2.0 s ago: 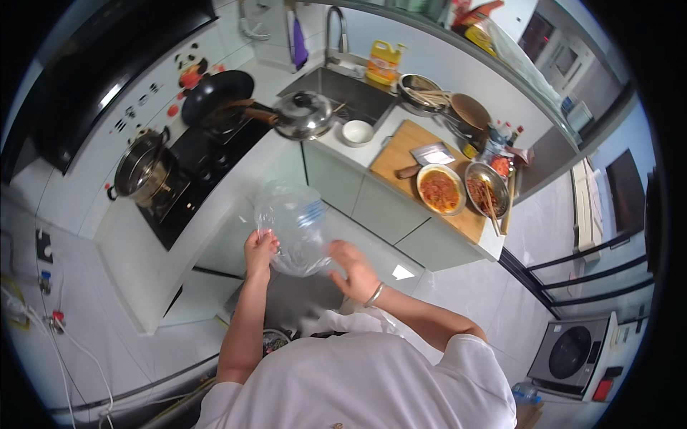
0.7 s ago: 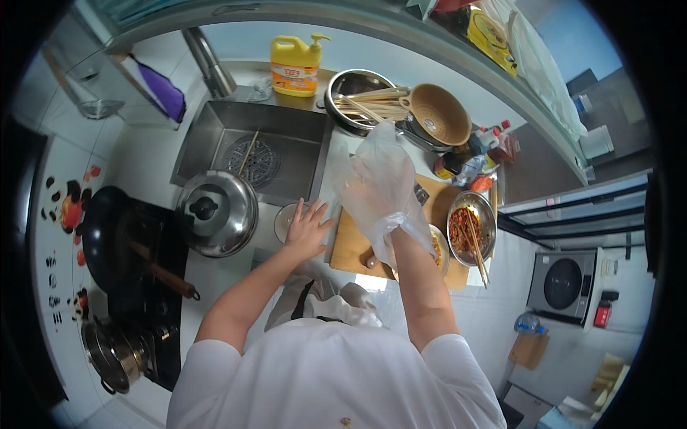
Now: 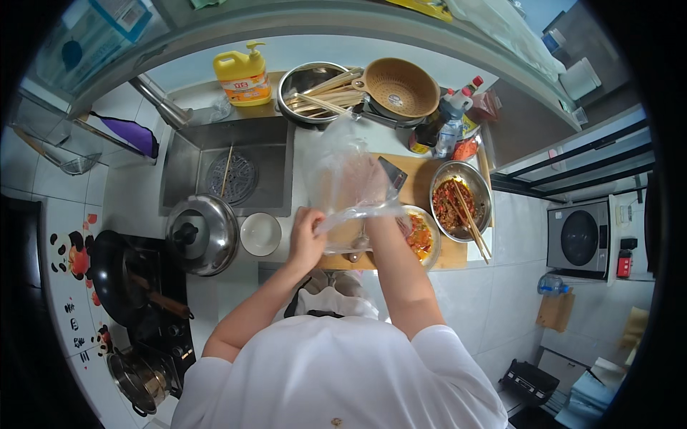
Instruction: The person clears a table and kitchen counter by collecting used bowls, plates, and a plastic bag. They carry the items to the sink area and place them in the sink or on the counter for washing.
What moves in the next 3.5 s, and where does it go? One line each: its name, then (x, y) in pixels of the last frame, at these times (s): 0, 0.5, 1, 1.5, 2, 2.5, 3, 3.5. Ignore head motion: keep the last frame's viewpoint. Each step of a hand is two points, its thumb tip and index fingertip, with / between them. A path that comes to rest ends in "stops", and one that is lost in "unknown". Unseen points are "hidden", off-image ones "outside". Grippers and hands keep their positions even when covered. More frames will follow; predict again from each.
clear plastic bag: (346, 184) (337, 188) (372, 191) (375, 195) (333, 181) (345, 185) (382, 182) (384, 188)
white plate with tomato sauce: (416, 237) (416, 237) (416, 237) (401, 241) (418, 254) (413, 251) (399, 218) (397, 194)
left hand: (322, 229)/(322, 220) (332, 239)/(330, 231) (339, 201)/(333, 192) (335, 204)/(350, 203) (302, 211)/(318, 182) (361, 217)/(381, 195) (377, 239)/(408, 229) (360, 219)/(373, 189)
right hand: (370, 153)/(353, 142) (334, 161)/(329, 156) (425, 278)/(425, 275) (407, 271)/(412, 265) (429, 287)/(434, 272) (437, 282)/(435, 265) (421, 247)/(417, 235) (409, 182)/(416, 159)

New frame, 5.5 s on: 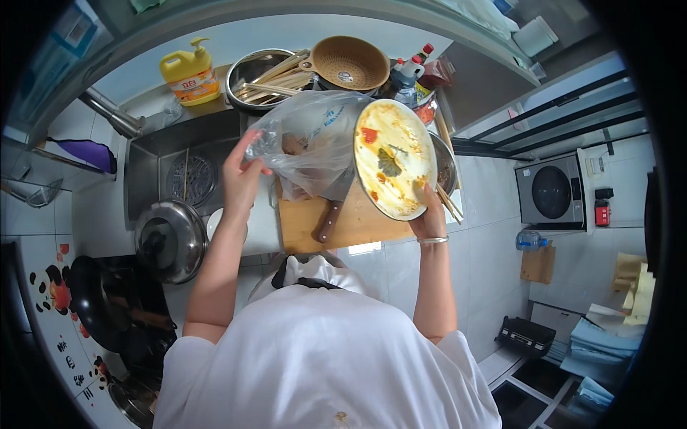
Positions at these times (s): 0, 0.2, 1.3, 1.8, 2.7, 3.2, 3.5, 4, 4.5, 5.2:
clear plastic bag: (306, 142) (318, 142) (332, 148) (327, 151) stops
white plate with tomato sauce: (395, 160) (409, 194) (368, 224) stops
steel bowl with chili sauce: (444, 166) (444, 166) (444, 166) (444, 166) (449, 165) (453, 162) (444, 186) (405, 244) (385, 292) (433, 222)
bunch of used wooden chopsticks: (450, 204) (450, 204) (450, 204) (450, 204) (452, 174) (473, 171) (474, 175) (410, 201) (397, 209) (397, 209)
left hand: (263, 161)/(257, 131) (262, 161)/(253, 138) (281, 193)/(276, 160) (362, 240)/(363, 231) (394, 192)/(389, 192) (396, 194)/(393, 190) (372, 232)/(367, 225) (338, 297)/(336, 288) (325, 312)/(325, 306) (350, 269)/(347, 267)
right hand: (426, 185)/(412, 175) (432, 217)/(423, 210) (422, 219)/(423, 218) (439, 196)/(446, 193) (455, 181)/(451, 183) (484, 182)/(480, 184) (492, 188)/(486, 190) (426, 192)/(419, 197) (429, 228)/(420, 233) (476, 235)/(470, 234)

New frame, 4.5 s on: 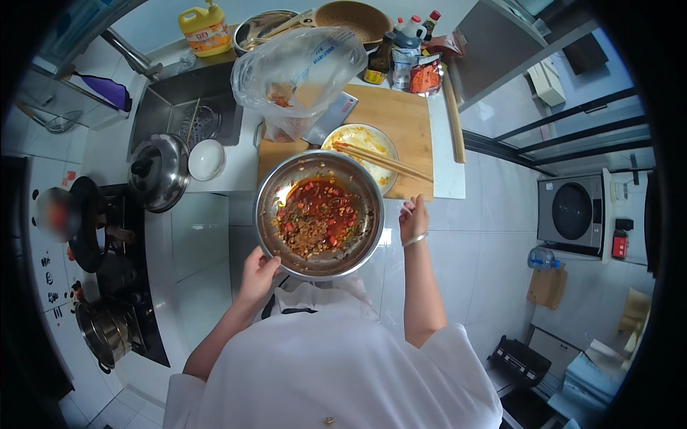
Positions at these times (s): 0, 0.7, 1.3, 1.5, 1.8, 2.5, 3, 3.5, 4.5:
clear plastic bag: (295, 82) (295, 82) (255, 84) (259, 83) (260, 95) (265, 97) (267, 97) (276, 105) (311, 96)
steel bowl with chili sauce: (319, 216) (398, 150) (338, 74) (340, 71) (327, 66) (309, 61) (308, 61) (328, 78) (456, 140)
left hand: (279, 257)/(281, 251) (297, 195)/(296, 196) (259, 105)/(256, 112) (263, 119)/(259, 125) (269, 125)/(264, 129) (279, 125)/(276, 127) (286, 126)/(281, 128) (295, 138)/(289, 139) (271, 135)/(266, 111)
right hand: (421, 195)/(409, 199) (463, 189)/(457, 188) (400, 54)/(392, 66) (386, 39)/(383, 57) (341, 18)/(356, 31) (311, 27)/(324, 33) (316, 25)/(331, 30) (339, 40)/(352, 47) (480, 191)/(474, 188)

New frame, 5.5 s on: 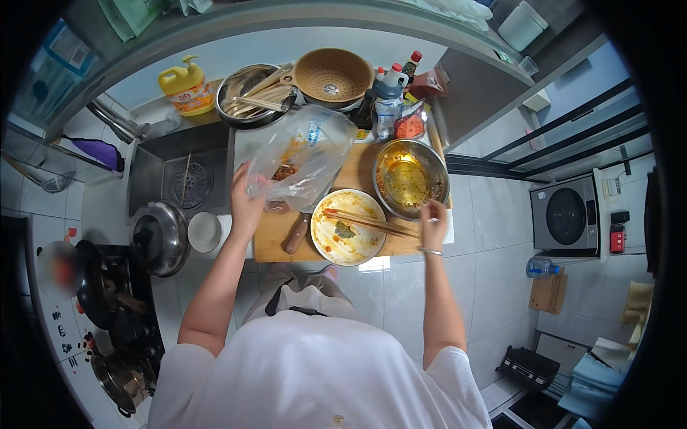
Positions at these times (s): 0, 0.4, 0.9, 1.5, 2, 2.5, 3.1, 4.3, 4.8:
clear plastic bag: (301, 158) (293, 166) (290, 157) (275, 160) (265, 152) (278, 188) (286, 187) (335, 186) (335, 186)
left hand: (268, 188)/(263, 182) (293, 206)/(291, 196) (252, 204)/(238, 177) (263, 194)/(258, 175) (258, 178)/(258, 178) (267, 213)/(252, 189) (260, 220)/(252, 203) (516, 268)/(513, 271) (547, 184)/(546, 188)
right hand: (415, 207)/(426, 203) (295, 183)/(305, 163) (307, 155)/(301, 154) (286, 155)/(276, 153) (290, 133)/(288, 127) (313, 188)/(311, 174) (309, 169)/(309, 158) (516, 271)/(517, 270) (545, 193)/(545, 192)

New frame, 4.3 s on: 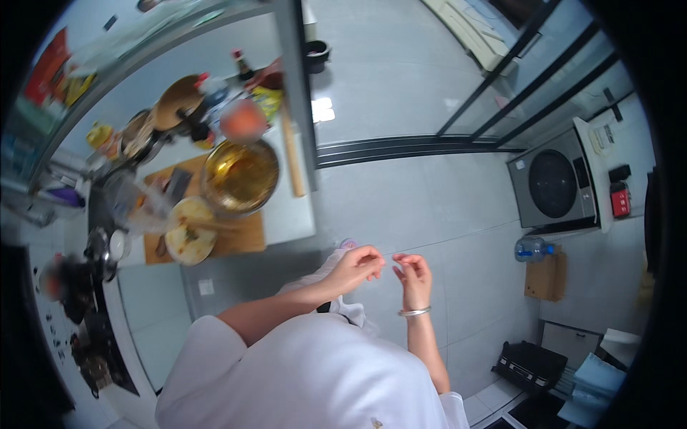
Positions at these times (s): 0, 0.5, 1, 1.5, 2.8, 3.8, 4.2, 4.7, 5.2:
white bowl with reddish liquid: hidden (293, 2) (293, 2) (293, 2) (291, 4) outside outside outside outside
metal spoon: hidden hidden outside outside (289, 1) outside outside outside (401, 8)
left hand: (382, 261)/(382, 266) (462, 131)/(463, 138) (429, 48)/(431, 52) (373, 1)/(373, 4) (296, 13)/(292, 19) outside outside outside (435, 12)/(434, 23)
right hand: (404, 264)/(405, 263) (469, 146)/(469, 145) (448, 43)/(443, 45) outside (295, 4)/(294, 7) outside outside outside outside

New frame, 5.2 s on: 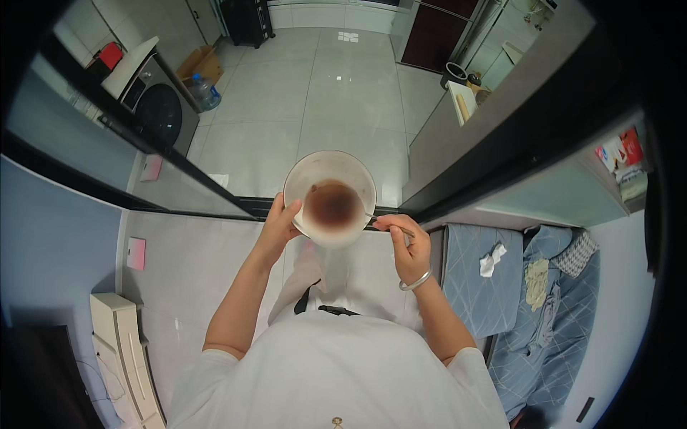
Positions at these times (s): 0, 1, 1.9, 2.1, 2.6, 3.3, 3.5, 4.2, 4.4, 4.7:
white bowl with reddish liquid: (330, 197) outside (470, 13) (485, 23) (532, 63) (569, 100) (577, 119) (584, 149) (583, 153) (582, 155)
metal spoon: (369, 216) (403, 46) (468, 52) (482, 56) (521, 90) (552, 115) (562, 130) (572, 152) stops
left hand: (298, 200)/(301, 195) (361, 37)/(359, 43) (452, 26)/(452, 32) (469, 33)/(468, 39) (522, 73)/(521, 80) (558, 119)/(552, 127) (568, 143)/(559, 147) (542, 188)/(542, 192) (540, 192)/(539, 196) (539, 192)/(538, 195)
right hand: (392, 227)/(383, 222) (418, 42)/(412, 42) (481, 55)/(474, 52) (494, 60)/(488, 56) (530, 96)/(526, 93) (553, 124)/(553, 131) (555, 140)/(554, 147) (554, 162)/(552, 167) stops

